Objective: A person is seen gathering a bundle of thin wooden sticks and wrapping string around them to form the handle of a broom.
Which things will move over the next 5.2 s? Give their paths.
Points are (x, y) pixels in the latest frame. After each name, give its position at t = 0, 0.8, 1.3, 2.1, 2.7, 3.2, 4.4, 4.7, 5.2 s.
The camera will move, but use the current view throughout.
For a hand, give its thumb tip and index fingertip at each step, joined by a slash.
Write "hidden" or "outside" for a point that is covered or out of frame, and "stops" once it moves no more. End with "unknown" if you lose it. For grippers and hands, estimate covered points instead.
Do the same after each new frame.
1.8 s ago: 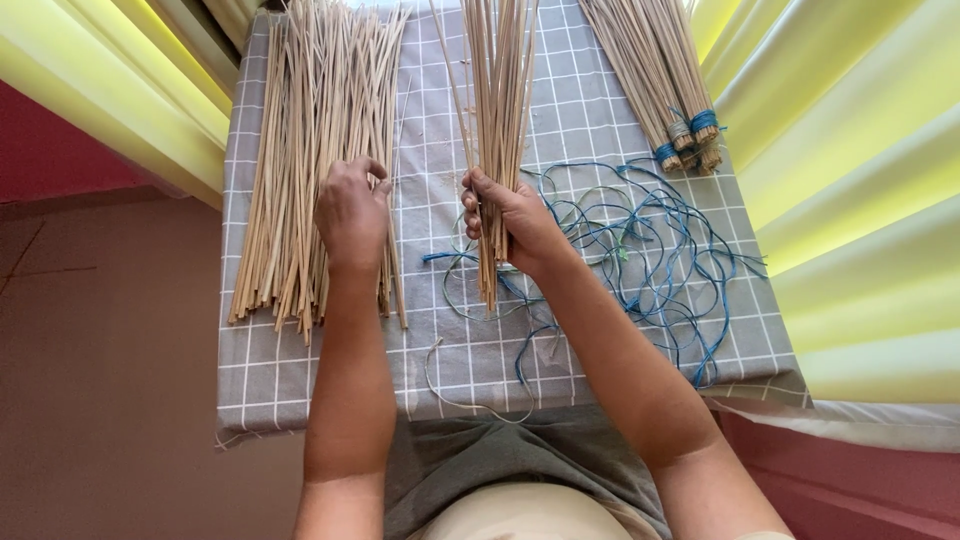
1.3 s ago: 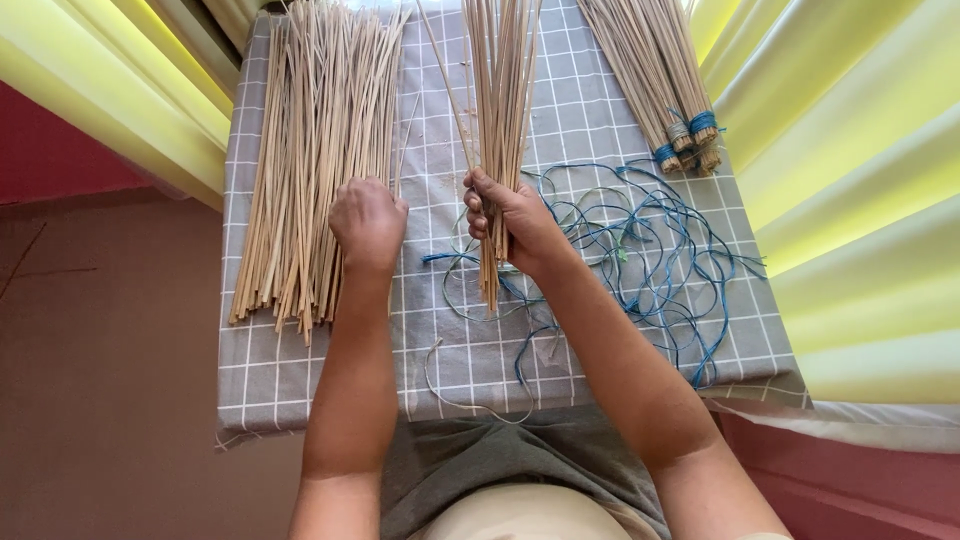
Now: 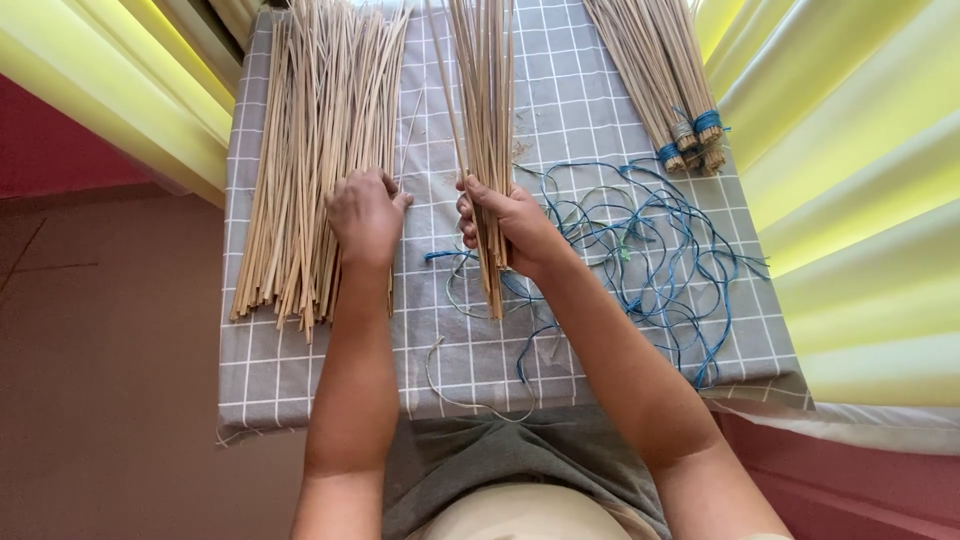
bundle of thin wooden sticks: (486, 127) (466, 132) (493, 128) (510, 127) (508, 125) (502, 125) (481, 132) (521, 121) (508, 122)
single thin wooden stick: (390, 165) (402, 132) hidden hidden hidden hidden hidden hidden hidden
left hand: (405, 200)/(389, 197) (410, 145)/(412, 150) (374, 187)/(369, 186) (381, 191)/(372, 196) (375, 155)/(364, 166) (381, 161)/(373, 172) (434, 154)/(435, 145) (467, 227)/(472, 244) (399, 200)/(379, 200)
right hand: (473, 174)/(461, 187) (461, 181)/(445, 191) (479, 170)/(467, 175) (495, 162)/(482, 160) (489, 164)/(471, 155) (485, 165)/(472, 164) (469, 181)/(456, 186) (498, 157)/(485, 157) (499, 159)/(476, 153)

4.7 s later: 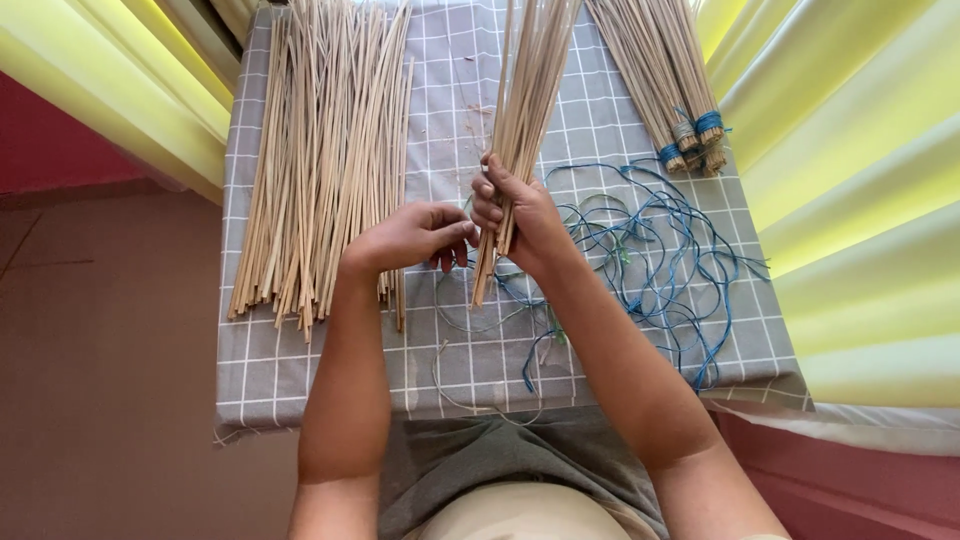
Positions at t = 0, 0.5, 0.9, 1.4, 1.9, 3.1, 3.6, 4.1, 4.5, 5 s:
bundle of thin wooden sticks: (521, 120) (508, 121) (508, 120) (486, 127) (494, 126) (497, 121) (482, 118) (412, 110) (420, 84) (459, 70)
single thin wooden stick: hidden hidden (374, 165) (424, 150) hidden hidden hidden hidden hidden hidden
left hand: (466, 227)/(472, 244) (397, 199)/(377, 199) (382, 186)/(375, 194) (448, 179)/(442, 190) (419, 164)/(419, 179) (386, 187)/(376, 195) (442, 147)/(443, 144) (421, 77)/(451, 54) (456, 16)/(452, 92) (512, 36)/(482, 83)
right hand: (497, 156)/(484, 156) (499, 158)/(475, 153) (497, 159)/(476, 156) (471, 180)/(462, 191) (471, 176)/(464, 179) (488, 163)/(463, 166) (469, 176)/(454, 182) (440, 235)/(431, 233) (446, 233)/(453, 191) (478, 202)/(476, 177)

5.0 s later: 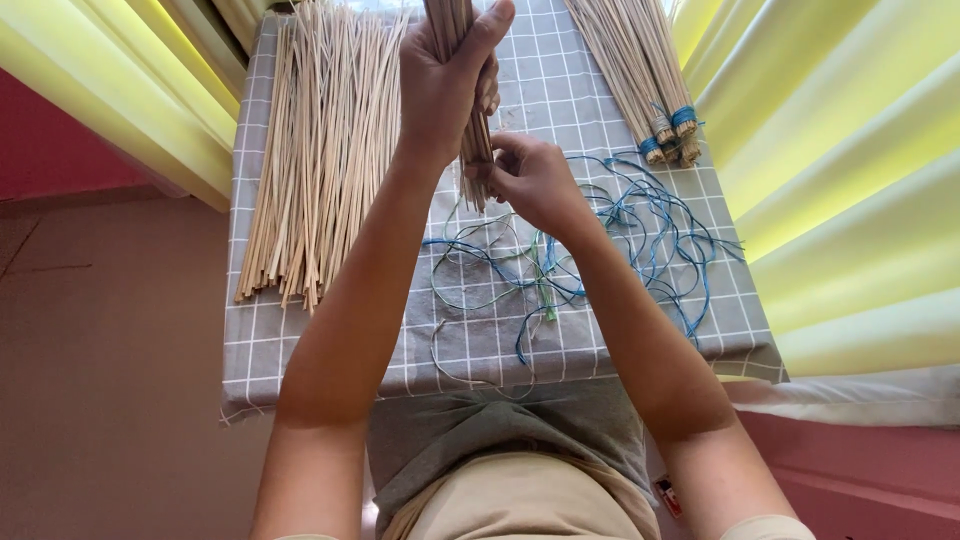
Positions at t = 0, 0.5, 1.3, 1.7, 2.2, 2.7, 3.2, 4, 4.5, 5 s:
bundle of thin wooden sticks: (458, 52) (465, 63) (478, 88) (467, 90) stops
left hand: (501, 19)/(476, 59) (504, 42)/(491, 75) (522, 119)/(513, 114) (500, 93)/(496, 120) (487, 90)/(498, 126) (499, 101)/(480, 141) (506, 109)/(483, 145) (504, 114)/(489, 146) (483, 103)/(496, 143) (508, 107)/(490, 141)
right hand: (473, 175)/(471, 154) (480, 178)/(472, 162) (479, 208)/(482, 178) (469, 195)/(481, 188) (464, 197)/(479, 201) (480, 198)/(473, 186) (481, 201)/(473, 193) (478, 200)/(476, 185) (473, 198)/(479, 199) (479, 200)/(482, 200)

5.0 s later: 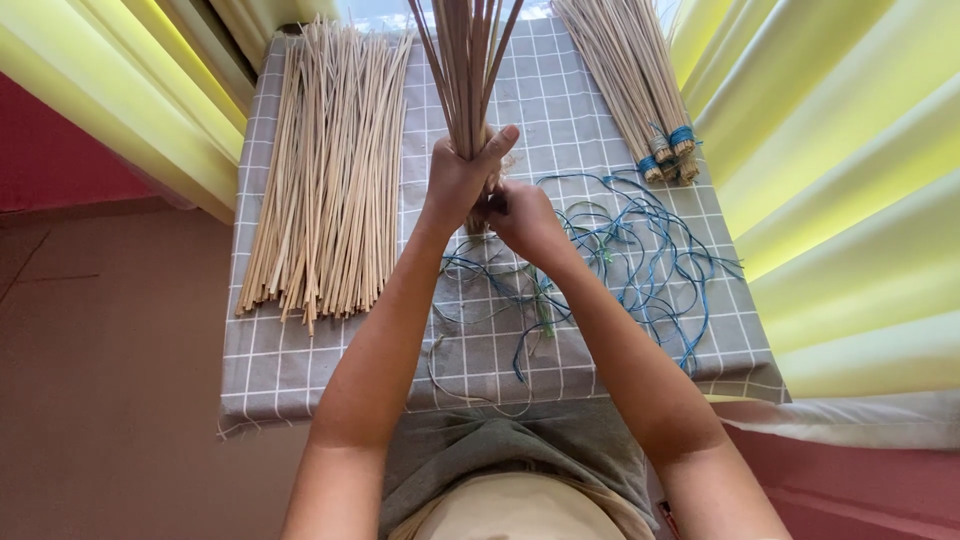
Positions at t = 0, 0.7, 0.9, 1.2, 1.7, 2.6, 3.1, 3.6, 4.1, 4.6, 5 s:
bundle of thin wooden sticks: (468, 108) (474, 109) (478, 106) (479, 105) (471, 106) (469, 105) (472, 104) (460, 104) (327, 112) (387, 139) (285, 212)
left hand: (515, 126)/(496, 159) (510, 120)/(497, 139) (520, 118)/(508, 139) (522, 119)/(504, 150) (514, 123)/(496, 144) (503, 107)/(490, 154) (506, 109)/(488, 151) (499, 111)/(484, 158) (425, 144)/(423, 205) (418, 202)/(461, 181) (508, 306)/(522, 298)
right hand: (484, 215)/(487, 215) (474, 221)/(485, 219) (475, 213)/(487, 213) (475, 219)/(468, 209) (475, 208)/(476, 199) (474, 216)/(478, 216) (467, 209)/(475, 206) (464, 209)/(476, 204) (467, 264)/(485, 249) (485, 294)/(510, 322) (500, 362)/(491, 370)

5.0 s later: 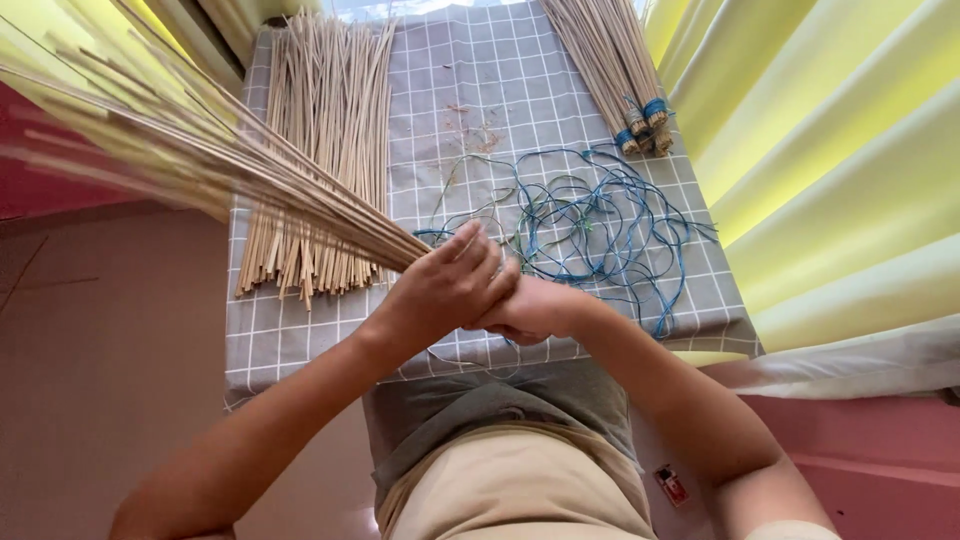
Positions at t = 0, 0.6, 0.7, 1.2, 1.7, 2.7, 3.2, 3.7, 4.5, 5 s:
bundle of thin wooden sticks: (278, 187) (278, 267) (278, 266) (278, 300) (241, 334) (249, 356) (258, 360) (260, 359) (235, 360) (255, 326)
thin white string: (450, 361) (450, 361) (450, 361) (450, 361) (435, 348) (515, 261) (572, 247) (496, 254) (472, 236) (458, 118)
left hand: (491, 267)/(503, 259) (472, 295)/(468, 297) (476, 296)/(466, 293) (450, 267)/(450, 263) (400, 282)/(398, 272) (410, 300)/(414, 281) (430, 334)/(434, 326) (432, 337)/(438, 332) (395, 300)/(395, 293) (385, 242)/(382, 238)
right hand: (488, 326)/(480, 334) (478, 342)/(510, 347) (486, 334)/(507, 339) (583, 193)/(537, 187) (432, 316)/(425, 312) (606, 175)/(606, 178) (674, 215)/(665, 218) (665, 298)/(649, 300) (480, 209)/(472, 193) (466, 102)/(473, 93)

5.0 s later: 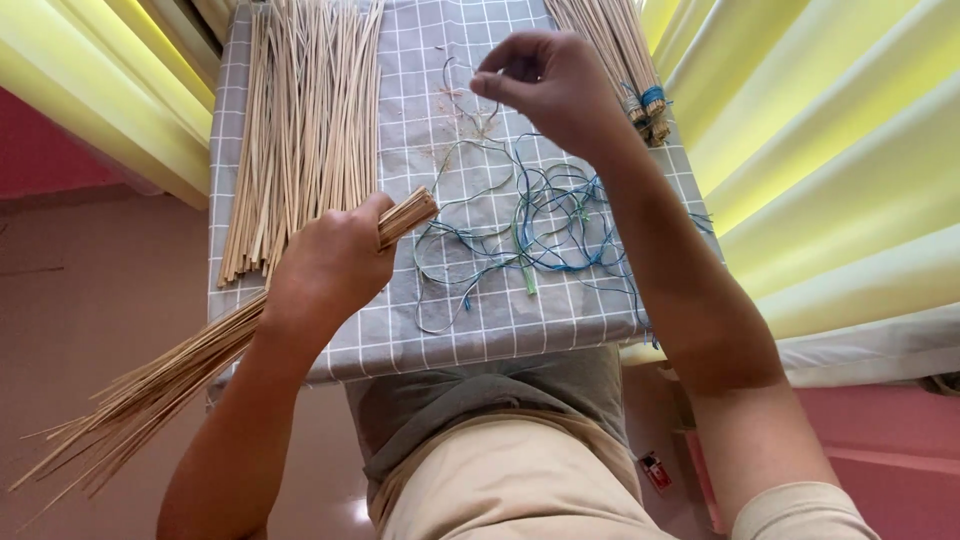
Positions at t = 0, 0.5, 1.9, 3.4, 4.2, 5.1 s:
bundle of thin wooden sticks: (247, 322) (265, 308) (265, 351) (301, 323) (238, 319) (301, 295)
thin white string: (462, 105) (480, 79) (510, 220) (480, 240) (444, 224) (521, 179)
left hand: (385, 234)/(380, 230) (399, 220)/(398, 197) (425, 272)/(418, 256) (454, 247)/(451, 225) (367, 208)/(366, 184) (447, 225)/(452, 207)
right hand: (473, 88)/(480, 79) outside (574, 187)/(583, 185) (476, 224)/(467, 223) (507, 252)/(504, 244) (499, 175)/(489, 156)

